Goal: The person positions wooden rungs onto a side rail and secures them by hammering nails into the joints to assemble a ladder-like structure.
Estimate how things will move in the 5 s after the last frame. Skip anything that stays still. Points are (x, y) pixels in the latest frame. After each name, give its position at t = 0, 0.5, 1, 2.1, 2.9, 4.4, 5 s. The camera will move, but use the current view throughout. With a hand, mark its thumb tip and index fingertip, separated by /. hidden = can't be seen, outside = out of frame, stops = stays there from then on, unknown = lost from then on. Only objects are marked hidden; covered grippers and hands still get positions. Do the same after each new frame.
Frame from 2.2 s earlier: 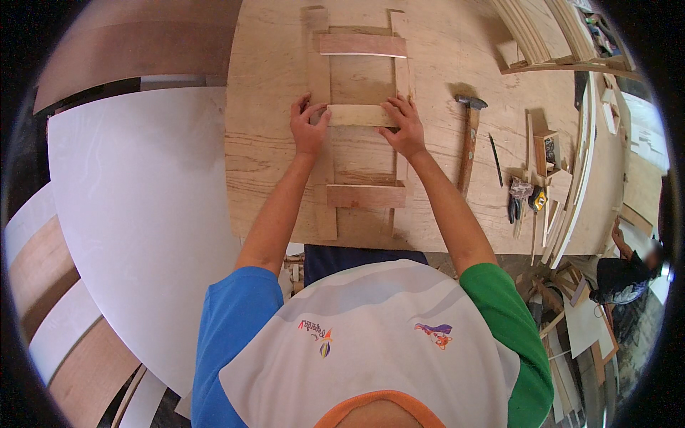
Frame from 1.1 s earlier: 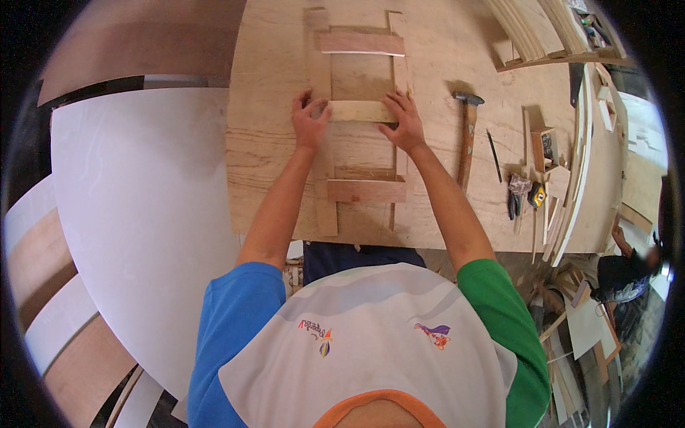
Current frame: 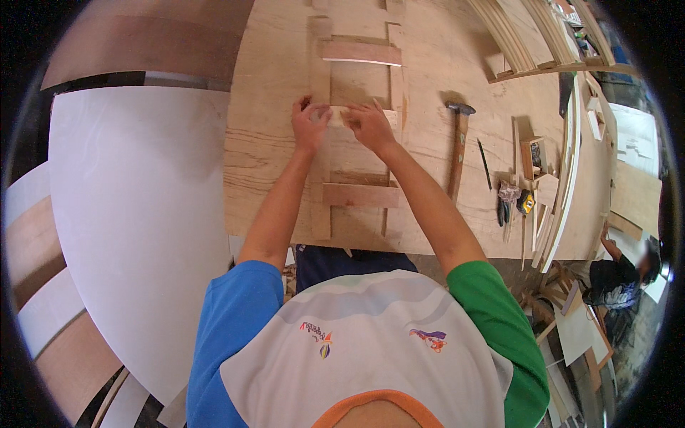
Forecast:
wooden-handled hammer: (458, 148) (458, 148) (453, 148) (365, 134) (362, 133) (402, 111) (404, 110)
right hand: (349, 124)/(343, 114) (449, 144)/(468, 141) (442, 155)/(452, 147) (370, 159)/(373, 135) (370, 159)/(372, 135) (390, 122)/(405, 115) (391, 121)/(406, 114)

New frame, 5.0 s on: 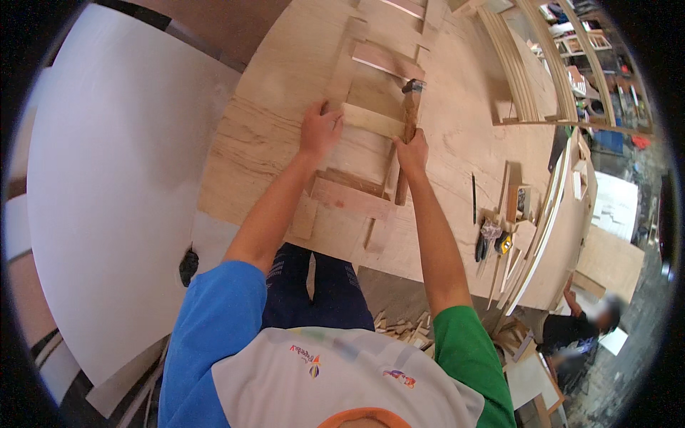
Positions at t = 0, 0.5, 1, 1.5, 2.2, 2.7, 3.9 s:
wooden-handled hammer: (409, 128) (406, 128) (415, 125) (386, 129) (387, 126) (385, 126) (409, 115)
right hand: (394, 136)/(410, 133) (393, 134)/(408, 131) (404, 136)/(412, 129) (386, 145)/(393, 134) (385, 141)/(390, 129) (386, 142)/(390, 128) (406, 130)/(413, 123)

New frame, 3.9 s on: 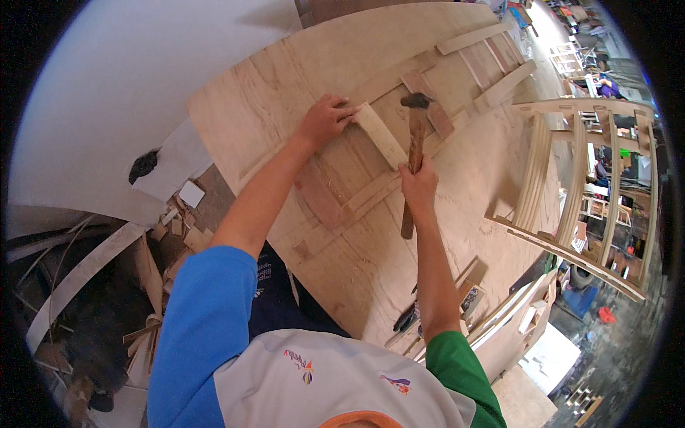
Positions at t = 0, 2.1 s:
wooden-handled hammer: (415, 153) (362, 163)
left hand: (351, 118)/(356, 108) (336, 124)/(345, 111)
right hand: (404, 164)/(414, 162) (368, 186)/(372, 158)

